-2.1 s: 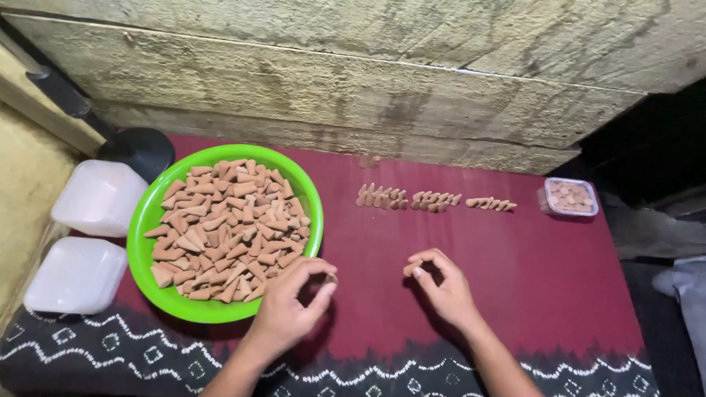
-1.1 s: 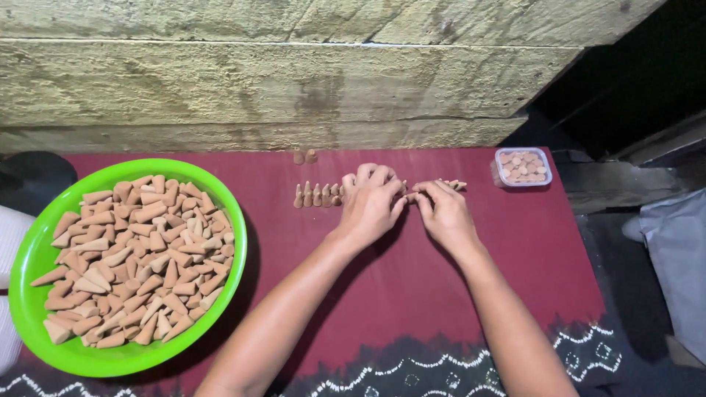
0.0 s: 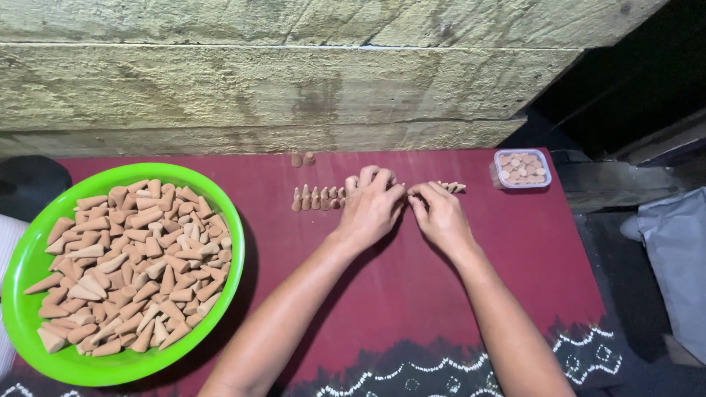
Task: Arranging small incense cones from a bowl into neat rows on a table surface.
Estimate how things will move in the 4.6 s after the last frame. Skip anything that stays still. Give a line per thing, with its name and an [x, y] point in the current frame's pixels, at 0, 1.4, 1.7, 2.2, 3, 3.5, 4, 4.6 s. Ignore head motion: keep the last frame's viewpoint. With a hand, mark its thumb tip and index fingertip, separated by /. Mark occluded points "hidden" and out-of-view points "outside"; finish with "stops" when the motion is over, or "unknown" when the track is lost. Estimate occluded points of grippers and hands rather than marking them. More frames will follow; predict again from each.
left hand: [402, 198]/[398, 201] [397, 198]/[395, 194] [398, 200]/[394, 194] [396, 201]/[393, 192] [354, 227]/[352, 228] [252, 355]/[256, 349] [53, 312]/[43, 289] [48, 316]/[36, 273]
right hand: [412, 200]/[408, 196] [419, 200]/[414, 196] [414, 199]/[410, 195] [411, 201]/[407, 193] [419, 219]/[423, 229] [351, 269]/[337, 265] [133, 270]/[113, 226] [109, 351]/[77, 305]

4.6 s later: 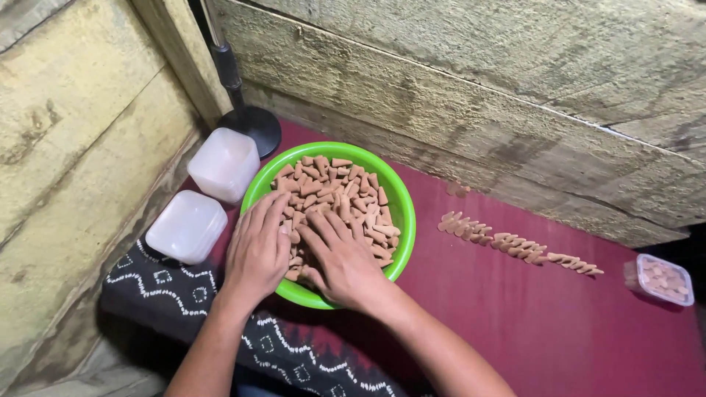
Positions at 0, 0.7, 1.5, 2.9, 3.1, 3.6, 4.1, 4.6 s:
small brown incense cone: hidden hidden [287, 156] [295, 157] [300, 156] [318, 170] [326, 173] [328, 179]
small brown incense cone: hidden hidden hidden hidden hidden [352, 172] [342, 172] [336, 178]
left hand: [282, 228]/[289, 194] [288, 227]/[297, 201] [277, 152]/[275, 145] [290, 158]/[294, 150] [297, 164]/[299, 145] [321, 173]/[325, 158] [322, 177]/[325, 161] [324, 179]/[328, 164]
right hand: [304, 273]/[298, 229] [337, 284]/[331, 287] [303, 303]/[285, 276] [327, 250]/[326, 233] [318, 237]/[321, 232] [347, 184]/[358, 150] [349, 175]/[349, 162] [343, 176]/[338, 162]

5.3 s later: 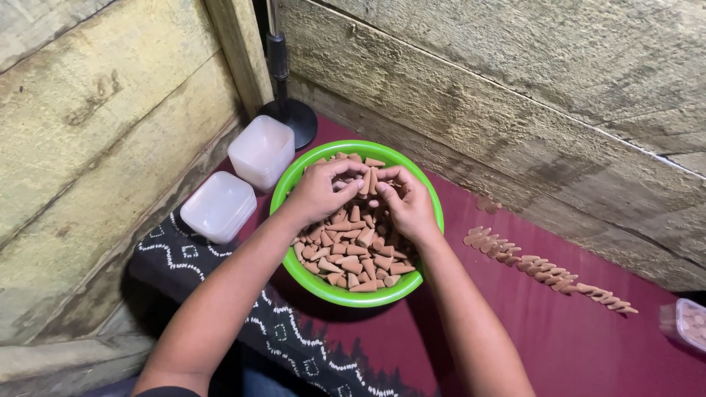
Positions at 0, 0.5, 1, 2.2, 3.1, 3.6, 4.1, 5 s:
small brown incense cone: [365, 182] [361, 174] [382, 243] [605, 295] hidden hidden [584, 295] [584, 295]
small brown incense cone: [373, 181] [375, 173] [451, 264] [606, 310] [606, 303] [612, 301] [594, 301] [594, 301]
left hand: [362, 180]/[368, 166] [362, 180]/[362, 165] [384, 258]/[380, 247] [597, 301]/[604, 300] [589, 292]/[592, 293] [602, 296]/[602, 292] [499, 320]/[538, 313] [326, 236]/[346, 212]
right hand: [380, 181]/[375, 170] [377, 178]/[376, 159] [455, 271]/[457, 266] [622, 318]/[621, 309] [616, 307]/[614, 299] [620, 313]/[620, 305] [633, 324]/[625, 303] [335, 264]/[347, 225]

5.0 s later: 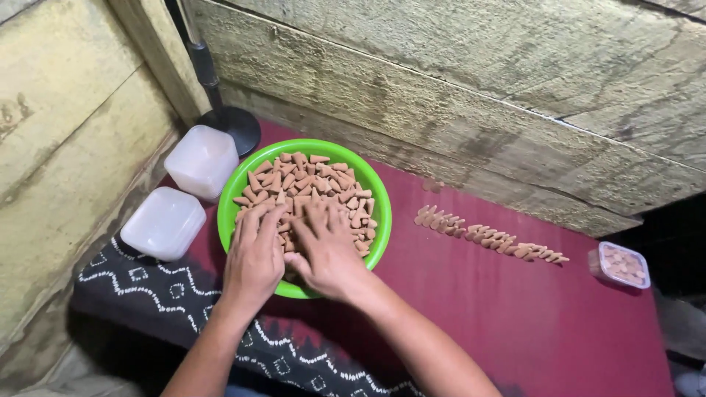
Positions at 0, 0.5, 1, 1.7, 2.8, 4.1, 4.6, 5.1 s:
left hand: [268, 232]/[285, 206] [300, 287]/[305, 217] [307, 201]/[315, 189] [299, 222]/[304, 213] [346, 271]/[343, 226] [315, 188]/[316, 178] [303, 171]/[309, 148] [301, 168]/[309, 147]
right hand: [282, 258]/[291, 219] [357, 239]/[343, 235] [361, 255]/[346, 261] [367, 251]/[361, 257] [364, 253]/[350, 260] [362, 254]/[350, 260] [362, 241]/[347, 244] [348, 185]/[351, 177]

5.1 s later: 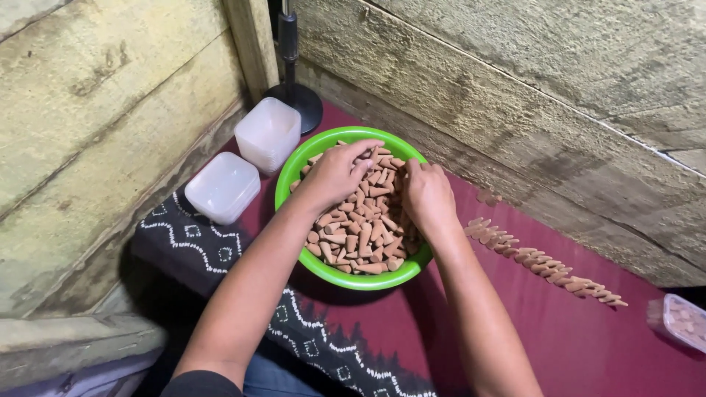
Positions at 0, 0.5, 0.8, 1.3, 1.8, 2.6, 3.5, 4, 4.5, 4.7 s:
small brown incense cone: [373, 153] [373, 153] [377, 158] [380, 163] [380, 168] [381, 168] [385, 188] [543, 314] [619, 309] hidden
small brown incense cone: hidden [397, 168] [399, 162] [391, 168] [388, 170] [387, 170] [471, 258] [585, 356] [626, 318] [621, 312]
left hand: [370, 161]/[383, 141] [371, 160]/[383, 141] [374, 164]/[382, 148] [373, 168]/[385, 147] [375, 171]/[385, 153] [375, 171]/[387, 154] [387, 196]/[392, 177] [539, 323]/[548, 315] [611, 312]/[612, 307] [607, 302]/[611, 297]
right hand: [406, 185]/[411, 178] [393, 172]/[395, 166] [401, 166]/[391, 151] [394, 173]/[388, 152] [392, 172]/[388, 158] [391, 173]/[387, 157] [471, 262]/[467, 241] [587, 361]/[587, 349] [633, 320]/[632, 313] [623, 313]/[622, 306]

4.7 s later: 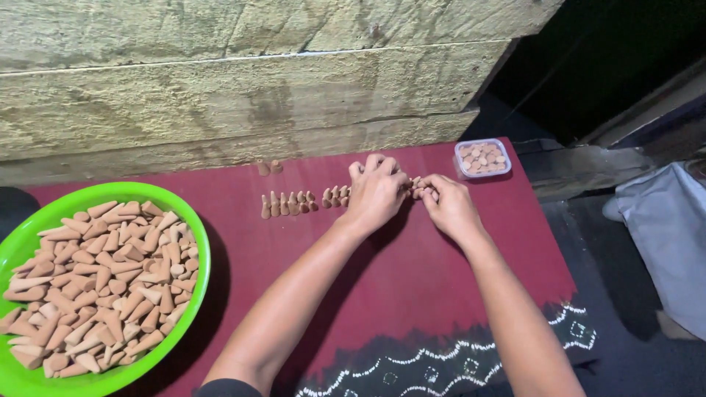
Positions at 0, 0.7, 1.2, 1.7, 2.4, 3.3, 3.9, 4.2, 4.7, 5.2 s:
left hand: [404, 194]/[403, 188] [403, 193]/[398, 191] [403, 195]/[398, 188] [404, 196]/[400, 192] [406, 195]/[403, 190] [375, 188]/[363, 199] [200, 337]/[211, 314] outside outside outside
right hand: [422, 193]/[418, 187] [417, 190]/[410, 186] [420, 190]/[412, 185] [419, 189]/[413, 183] [421, 190]/[414, 185] [429, 183]/[436, 196] [273, 249]/[260, 238] outside/[48, 363] [61, 303]/[52, 281] [61, 257]/[41, 234]

